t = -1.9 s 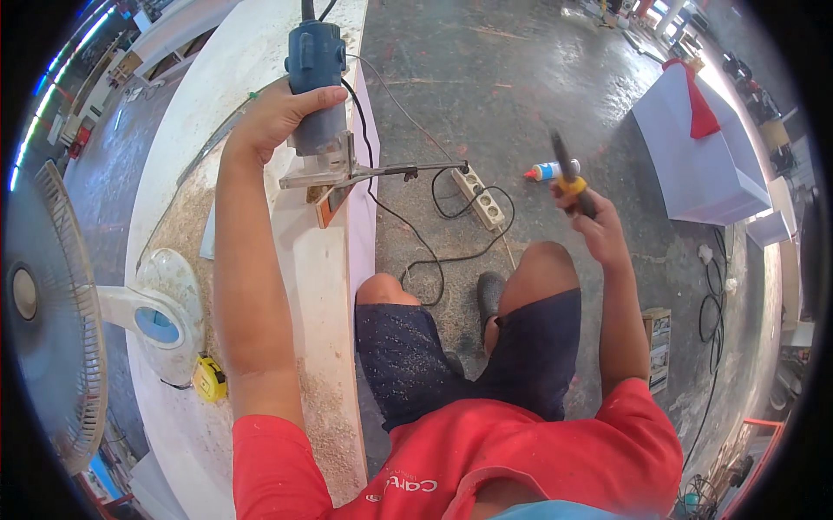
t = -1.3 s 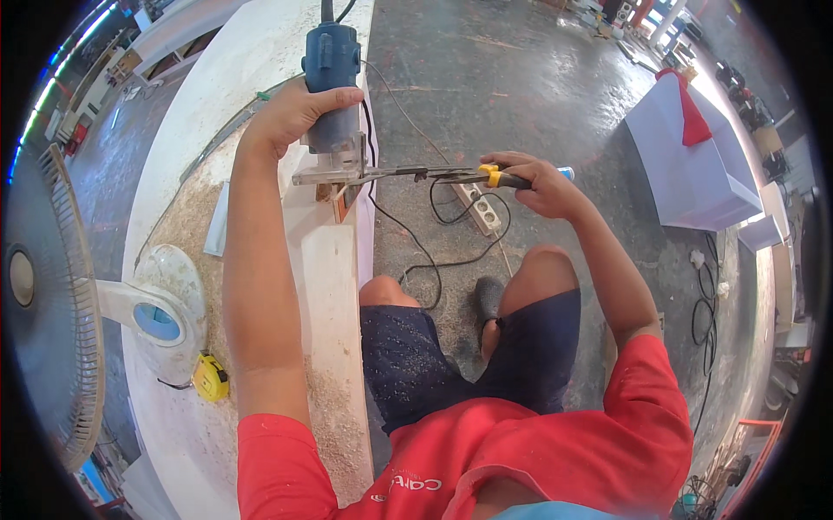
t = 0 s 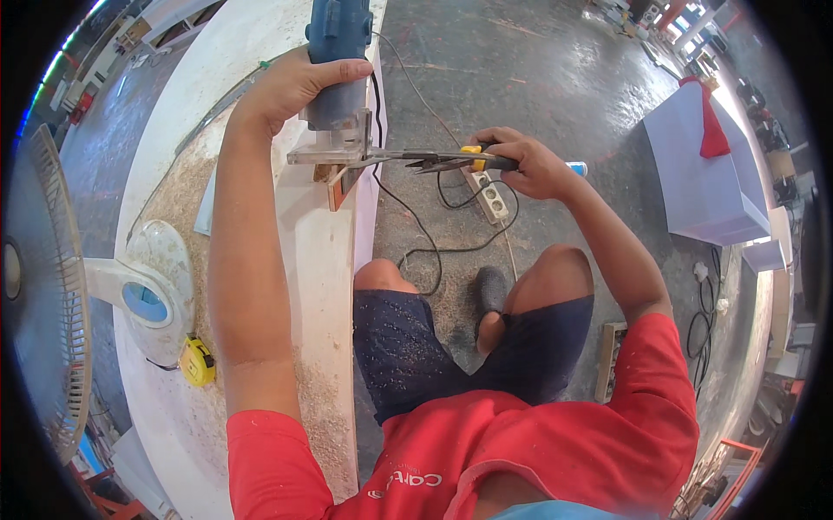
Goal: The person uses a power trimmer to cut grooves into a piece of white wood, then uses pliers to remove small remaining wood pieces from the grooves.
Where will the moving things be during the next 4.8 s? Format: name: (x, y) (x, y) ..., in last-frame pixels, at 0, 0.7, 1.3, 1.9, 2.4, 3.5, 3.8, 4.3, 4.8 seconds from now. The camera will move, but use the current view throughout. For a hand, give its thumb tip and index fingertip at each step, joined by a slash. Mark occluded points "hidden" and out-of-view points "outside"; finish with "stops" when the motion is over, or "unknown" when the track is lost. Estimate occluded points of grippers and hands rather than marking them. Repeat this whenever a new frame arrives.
yellow and black long-nose pliers: (469, 159) (472, 164) (479, 171) (482, 169) (452, 169) (481, 205) (416, 260) stops
right hand: (513, 173)/(474, 161) (506, 174)/(480, 166) (511, 182)/(499, 172) (524, 184)/(514, 179) (498, 227)/(506, 227) (482, 200)/(474, 183) (445, 153)/(409, 162) (447, 157)/(424, 168) (443, 162)/(427, 174)

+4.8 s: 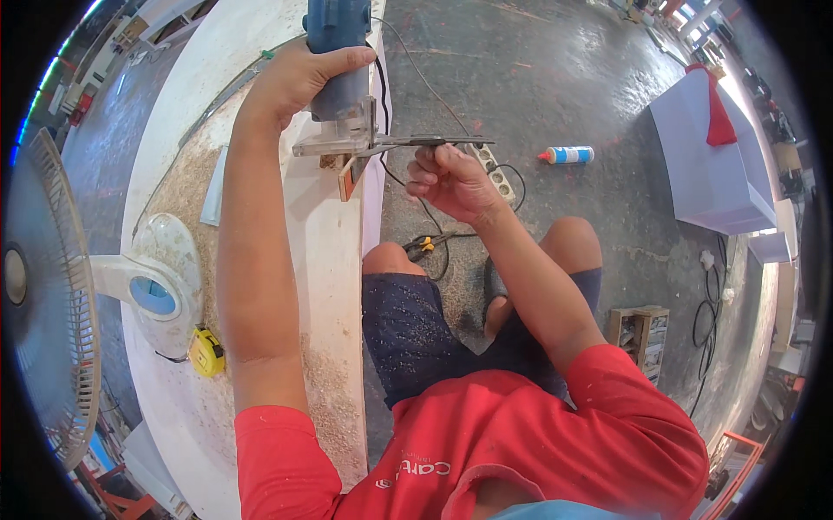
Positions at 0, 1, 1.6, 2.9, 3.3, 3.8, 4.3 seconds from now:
blue power trimmer with edge guide: (338, 81) (340, 79) (345, 80) (338, 99) (369, 145) (343, 118) (338, 112)
left hand: (376, 53)/(354, 66) (377, 57)/(358, 62) (382, 56)/(362, 59) (364, 58)/(345, 54) (348, 74)/(336, 63) (330, 106)/(322, 80) (335, 108)/(325, 74)
right hand: (449, 146)/(433, 159) (446, 145)/(433, 151) (434, 167)/(448, 170) (440, 143)/(449, 136) (453, 141)/(458, 131) (456, 128)/(459, 122) (457, 129)/(461, 119)

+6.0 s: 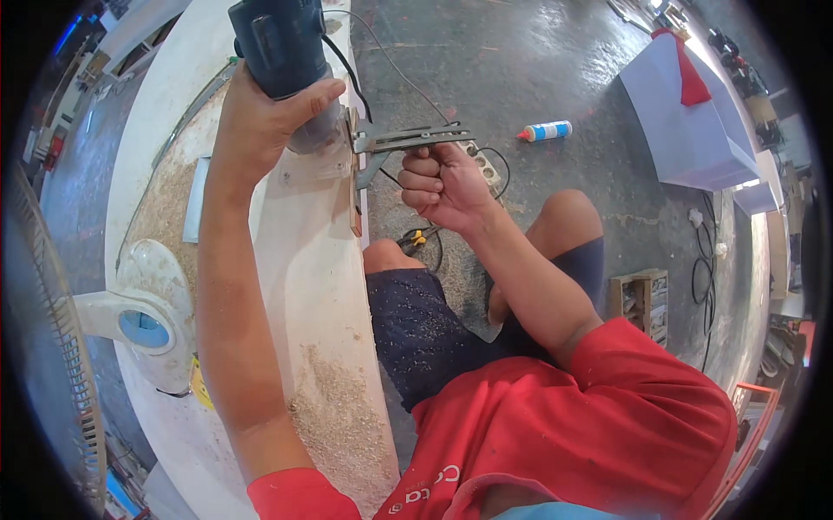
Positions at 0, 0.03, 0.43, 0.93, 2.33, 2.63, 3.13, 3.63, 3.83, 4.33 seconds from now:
blue power trimmer with edge guide: (302, 97) (302, 98) (295, 93) (283, 95) (310, 64) (310, 64) (313, 61) (306, 70) (308, 72) (315, 63)
yellow and black long-nose pliers: (416, 238) (416, 238) (416, 238) (416, 238) (532, 168) (510, 126) (484, 112) (448, 135) (439, 143) (489, 115)
left hand: (340, 87)/(316, 80) (339, 87)/(317, 80) (330, 88)/(307, 68) (309, 93)/(292, 71) (337, 35)/(316, 62) (341, 35)/(319, 60) (343, 36)/(320, 59) (333, 36)/(314, 57) (339, 36)/(318, 57) (346, 36)/(323, 58)
right hand: (426, 136)/(430, 155) (426, 136)/(430, 156) (418, 155)/(417, 143) (421, 149)/(400, 143) (550, 195)/(531, 190) (569, 155)/(547, 154) (539, 130)/(531, 131) (472, 146)/(453, 144) (451, 155)/(427, 152) (552, 128)/(533, 128)

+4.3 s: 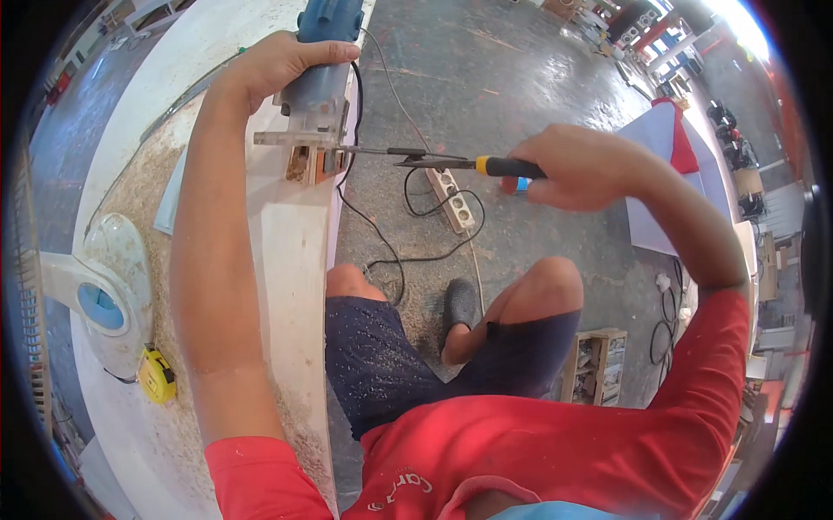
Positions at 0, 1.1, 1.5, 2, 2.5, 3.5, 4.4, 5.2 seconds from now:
blue power trimmer with edge guide: (320, 75) (309, 81) (318, 79) (337, 73) (347, 77) (321, 86) (313, 87) (299, 115)
yellow and black long-nose pliers: (479, 165) (410, 193) (495, 196) (463, 158) (472, 165) (468, 194) (488, 254) (488, 254)
left hand: (357, 56)/(330, 72) (349, 53)/(324, 72) (353, 58)/(326, 72) (367, 48)/(328, 48) (383, 44)/(359, 39) (359, 63)/(333, 72) (347, 67)/(325, 58) outside/(336, 21)
right hand: (538, 187)/(519, 183) (424, 211)/(401, 201) (550, 221)/(537, 212) (514, 189)/(562, 164) (511, 183)/(568, 188) (495, 208)/(468, 191) (504, 214)/(509, 196) (259, 72)/(270, 67)

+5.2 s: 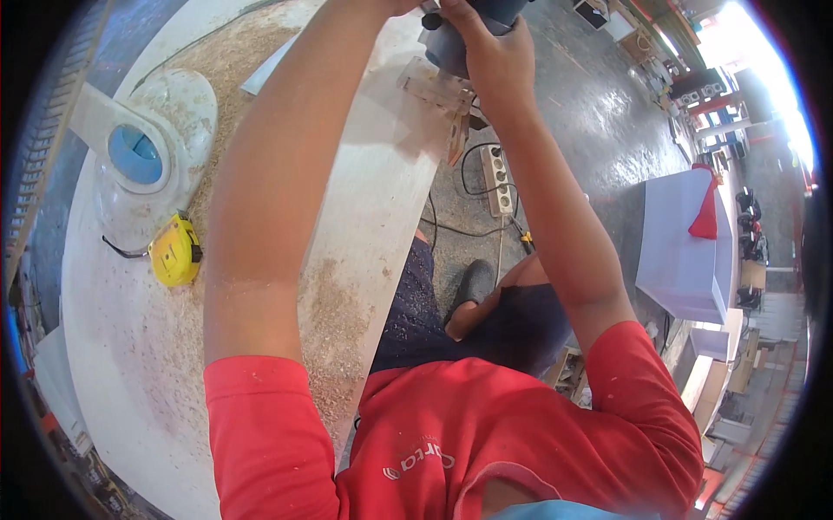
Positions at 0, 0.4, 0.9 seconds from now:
blue power trimmer with edge guide: (458, 45) (463, 46) (480, 27)
right hand: outside outside (454, 10)/(480, 14)

